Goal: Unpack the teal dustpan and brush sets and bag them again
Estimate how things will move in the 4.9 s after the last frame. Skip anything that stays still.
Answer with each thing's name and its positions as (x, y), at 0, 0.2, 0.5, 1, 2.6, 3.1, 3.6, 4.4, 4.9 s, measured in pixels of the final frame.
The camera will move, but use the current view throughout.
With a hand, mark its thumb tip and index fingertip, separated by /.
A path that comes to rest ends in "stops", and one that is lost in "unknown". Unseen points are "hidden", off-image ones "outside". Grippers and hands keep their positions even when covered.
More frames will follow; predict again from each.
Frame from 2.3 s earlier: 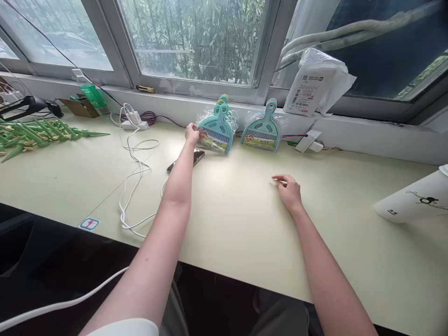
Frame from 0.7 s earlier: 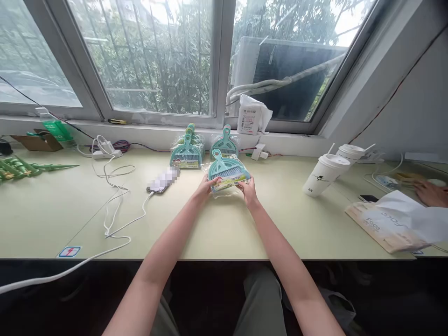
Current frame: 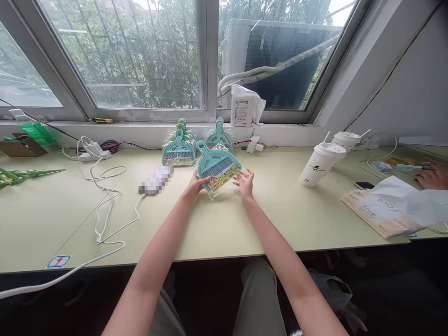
teal dustpan: (217, 166) (215, 165) (214, 165) (222, 168) (218, 175) (233, 168) (234, 170) (217, 172) (221, 177)
teal hand brush: (216, 164) (214, 164) (212, 163) (221, 166) (216, 174) (232, 167) (232, 169) (215, 173) (220, 177)
colorful paper label card: (223, 177) (221, 177) (221, 175) (228, 178) (226, 181) (238, 176) (239, 177) (225, 184) (283, 185)
clear plastic bag: (218, 169) (216, 168) (214, 168) (223, 170) (210, 173) (178, 163) (158, 168) (163, 178) (163, 178)
left hand: (211, 178)/(205, 165) (210, 177)/(203, 166) (210, 176)/(203, 167) (216, 183)/(215, 172) (192, 169)/(198, 169) (168, 168)/(159, 165) (152, 170)/(138, 166) (204, 171)/(206, 170) (209, 173)/(211, 172)
right hand: (238, 172)/(246, 168) (242, 170)/(247, 166) (230, 175)/(229, 179) (232, 176)/(240, 172) (231, 175)/(233, 172) (242, 172)/(246, 170) (242, 174)/(246, 171) (228, 182)/(229, 186) (278, 180)/(274, 176)

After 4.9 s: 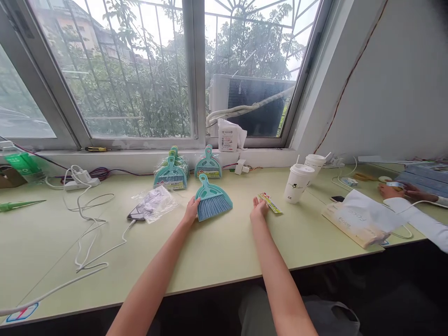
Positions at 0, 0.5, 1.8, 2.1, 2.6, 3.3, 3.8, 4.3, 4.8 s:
teal dustpan: (212, 199) (216, 195) (210, 188) (209, 201) (211, 208) (235, 211) (230, 213) (231, 218) (231, 219)
teal hand brush: (211, 200) (215, 198) (227, 202) (243, 208) (248, 213) (235, 210) (230, 213) (231, 218) (231, 219)
left hand: (201, 196)/(203, 195) (208, 198)/(207, 192) (201, 198)/(202, 186) (197, 201)/(198, 199) (197, 201)/(195, 205) (217, 211)/(219, 210) (209, 210)/(215, 212) stops
right hand: (265, 200)/(262, 196) (222, 197)/(219, 192) (229, 192)/(232, 195) (241, 198)/(244, 199) (243, 205)/(246, 204) (226, 208)/(227, 207) (221, 211)/(222, 209) (220, 213)/(223, 211) (220, 214)/(223, 213)

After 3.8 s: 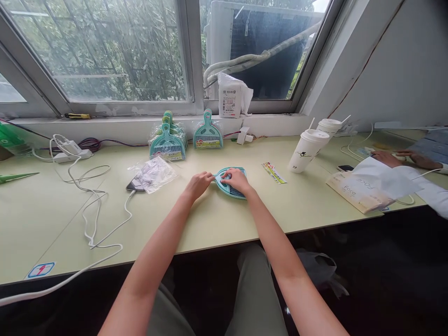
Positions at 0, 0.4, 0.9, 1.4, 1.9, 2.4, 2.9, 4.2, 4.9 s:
teal dustpan: (230, 183) (232, 188) (231, 188) (233, 177) (208, 168) (204, 168) (205, 166) (218, 164) (266, 162)
teal hand brush: (230, 183) (231, 188) (231, 188) (224, 179) (209, 169) (205, 169) (203, 165) (216, 163) (265, 160)
colorful paper label card: (274, 173) (274, 173) (274, 173) (274, 173) (256, 167) (239, 163) (212, 172) (227, 166) (270, 166)
clear plastic bag: (153, 174) (153, 174) (153, 174) (153, 174) (153, 174) (153, 174) (153, 174) (153, 174) (203, 170)
left hand: (208, 181)/(215, 182) (206, 182)/(213, 184) (206, 181)/(213, 183) (221, 175)/(219, 168) (205, 171)/(201, 164) (201, 171)/(196, 165) (204, 169)/(199, 166) (220, 168)/(213, 162) (206, 184)/(209, 177)
right hand: (221, 181)/(222, 179) (220, 183)/(223, 182) (220, 185)/(223, 183) (224, 169)/(226, 170) (247, 170)/(245, 168) (240, 165)/(240, 162) (209, 178)/(209, 169) (228, 166)/(232, 161) (271, 166)/(278, 167)

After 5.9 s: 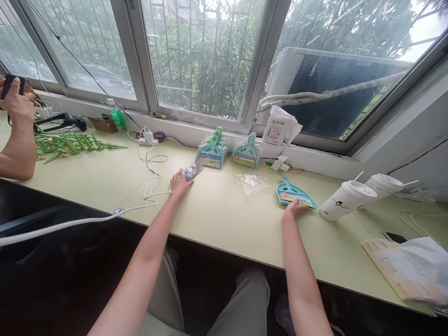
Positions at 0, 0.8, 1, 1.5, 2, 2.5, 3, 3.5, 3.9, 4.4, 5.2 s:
teal dustpan: (294, 195) (295, 197) (295, 197) (295, 197) (295, 197) (295, 197) (295, 197) (295, 197) (295, 197) (295, 194) (277, 188)
teal hand brush: (293, 193) (294, 195) (294, 195) (294, 195) (294, 195) (294, 195) (294, 195) (294, 195) (294, 195) (294, 192) (276, 186)
colorful paper label card: (296, 200) (296, 203) (296, 203) (296, 203) (296, 203) (296, 203) (296, 203) (296, 203) (296, 203) (299, 202) (279, 195)
clear plastic bag: (253, 183) (253, 183) (253, 183) (253, 183) (253, 183) (253, 183) (253, 183) (253, 183) (251, 184) (252, 181) (228, 170)
black smartphone: (189, 174) (216, 219) (216, 221) (217, 223) (217, 223) (217, 223) (218, 220) (185, 187) stops
left hand: (193, 181)/(182, 170) (217, 234)/(208, 214) (217, 234)/(208, 215) (257, 315)/(262, 315) (277, 328)/(295, 329) (210, 226)/(219, 221) (215, 230)/(210, 206) (197, 194)/(188, 182) (238, 186)/(236, 179) (242, 193)/(245, 189) (250, 187)/(252, 188)
right hand: (297, 200)/(308, 205) (239, 209)/(232, 206) (233, 213)/(227, 212) (227, 215)/(222, 206) (243, 212)/(228, 201) (239, 211)/(224, 199) (245, 209)/(239, 190) (256, 193)/(251, 190) (250, 195)/(243, 192) (284, 197)/(290, 192) (264, 192)/(262, 188)

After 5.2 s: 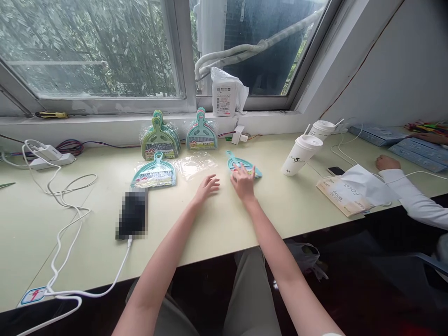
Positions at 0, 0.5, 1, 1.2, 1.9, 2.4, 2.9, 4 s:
teal dustpan: (242, 167) (211, 169) (212, 170) (214, 172) (221, 178) (223, 180) (221, 176) (217, 166)
teal hand brush: (241, 165) (210, 167) (210, 168) (212, 170) (220, 177) (222, 179) (219, 175) (215, 163)
colorful paper label card: (246, 174) (220, 174) (218, 177) (220, 179) (230, 180) (233, 181) (229, 178) (225, 174)
clear plastic bag: (197, 166) (197, 166) (197, 166) (197, 166) (187, 169) (192, 168) (195, 159) (205, 153)
left hand: (215, 178)/(219, 176) (207, 178)/(205, 172) (209, 181)/(204, 172) (210, 181)/(206, 170) (192, 176)/(192, 174) (188, 176)/(191, 177) (189, 172)/(191, 171) (202, 171)/(206, 165)
right hand: (232, 176)/(228, 172) (212, 186)/(204, 178) (229, 172)/(232, 164) (220, 177)/(222, 173) (230, 181)/(229, 176) (234, 183)/(232, 177) (229, 179)/(230, 174) (224, 174)/(224, 172)

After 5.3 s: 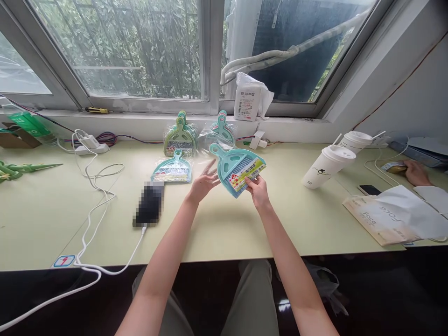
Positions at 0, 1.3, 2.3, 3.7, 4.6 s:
teal dustpan: (238, 169) (238, 165) (236, 165) (234, 163) (219, 137)
teal hand brush: (237, 166) (236, 162) (234, 163) (235, 160) (220, 135)
colorful paper label card: (247, 175) (246, 174) (239, 175) (233, 173) (218, 147)
clear plastic bag: (214, 153) (233, 164) (236, 166) (234, 164) (219, 138)
left hand: (214, 178)/(217, 160) (229, 179)/(238, 177) (231, 181)/(229, 175) (222, 182)/(215, 167) (208, 148)/(201, 141)
right hand: (245, 177)/(247, 173) (243, 176)/(246, 172) (239, 177)/(240, 174) (244, 173)/(246, 171) (227, 145)/(234, 138)

